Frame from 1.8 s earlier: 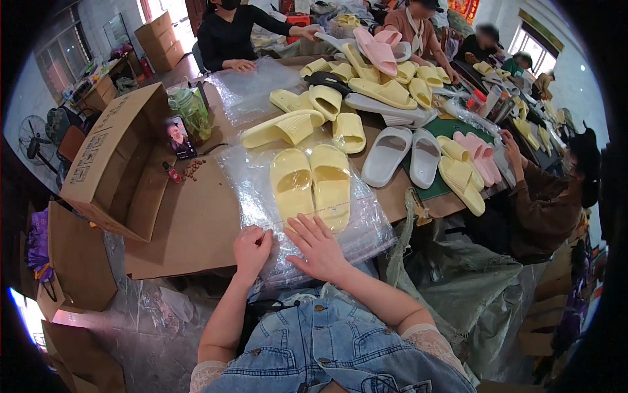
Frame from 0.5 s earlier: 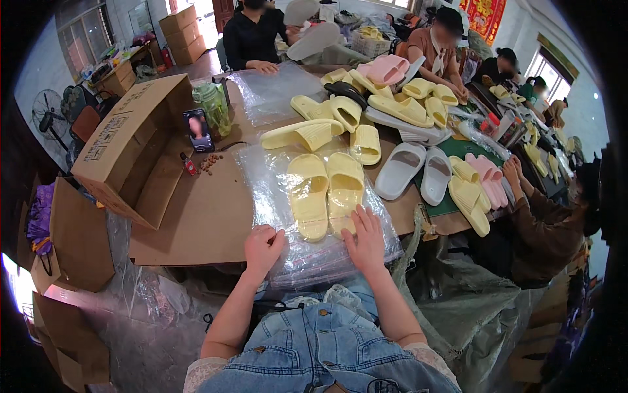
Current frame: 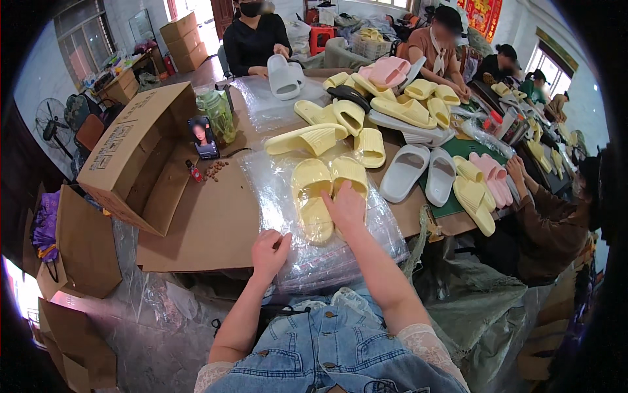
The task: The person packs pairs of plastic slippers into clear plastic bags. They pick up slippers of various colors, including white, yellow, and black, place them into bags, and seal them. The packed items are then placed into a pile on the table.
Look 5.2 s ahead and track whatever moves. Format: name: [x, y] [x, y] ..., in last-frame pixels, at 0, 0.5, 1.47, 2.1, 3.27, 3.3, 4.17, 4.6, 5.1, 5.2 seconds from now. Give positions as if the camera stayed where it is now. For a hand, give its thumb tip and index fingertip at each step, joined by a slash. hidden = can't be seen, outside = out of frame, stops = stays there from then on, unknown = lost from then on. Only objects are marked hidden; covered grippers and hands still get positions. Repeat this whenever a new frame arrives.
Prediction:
bagged pair of yellow slippers: [329, 196] [329, 194] [326, 195] [428, 246] hidden hidden hidden hidden hidden hidden
pair of light grey slippers: [421, 175] [421, 175] [421, 175] [421, 175] [421, 175] [421, 175] [428, 179] [365, 209] [351, 197] [351, 195]
right hand: [322, 192]/[343, 191] [328, 186]/[336, 187] [330, 189]/[337, 191] [437, 237]/[434, 231] [449, 268]/[449, 265] [447, 263]/[447, 260] [431, 171]/[434, 177] [376, 198]/[381, 201] [344, 181]/[360, 189] [348, 177]/[360, 190]

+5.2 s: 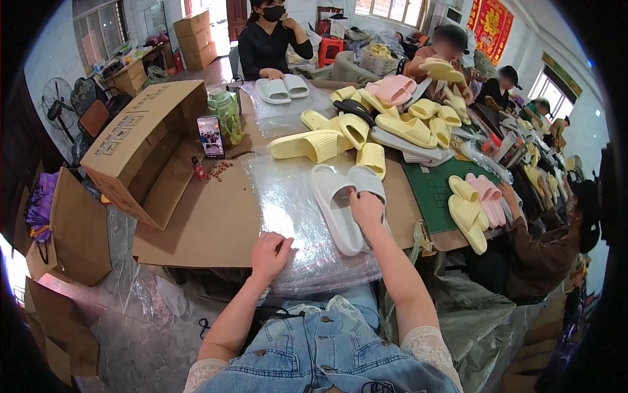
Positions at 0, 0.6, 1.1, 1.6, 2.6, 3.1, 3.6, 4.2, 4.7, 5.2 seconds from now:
pair of light grey slippers: [350, 206] [354, 209] [397, 251] [389, 257] [351, 268] [318, 230] [327, 207] [333, 214] stops
clear plastic bag: [306, 218] [306, 218] [306, 218] [318, 222] [321, 215] [325, 219] [327, 218] [329, 228] stops
left hand: [291, 241]/[283, 246] [290, 240]/[283, 246] [317, 243]/[310, 222] [312, 244]/[307, 230] [312, 224]/[311, 223] [319, 258]/[318, 254] [310, 273]/[308, 268] [306, 269]/[313, 244] [279, 285]/[297, 279] [285, 272]/[268, 271]
right hand: [348, 189]/[359, 202] [352, 197]/[361, 208] [406, 245]/[399, 255] [396, 254]/[390, 260] [349, 264]/[363, 268] [313, 224]/[324, 232] [321, 198]/[328, 209] [363, 279]/[358, 271] [382, 276]/[380, 263] [383, 257]/[380, 260]

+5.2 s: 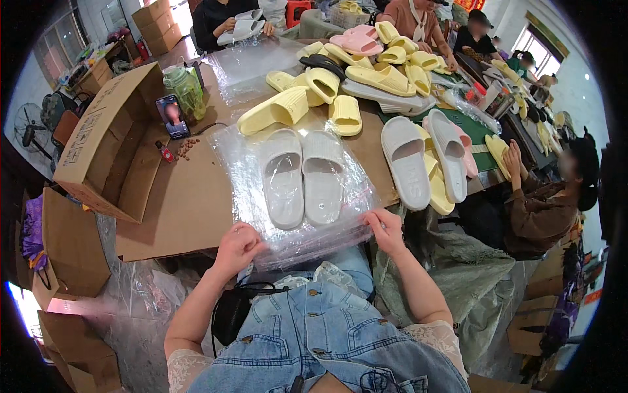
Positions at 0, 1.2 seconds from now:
clear plastic bag: [302, 195] [302, 178]
left hand: [266, 245]/[247, 246] [266, 205]/[254, 216]
right hand: [368, 216]/[365, 219] [337, 210]/[351, 187]

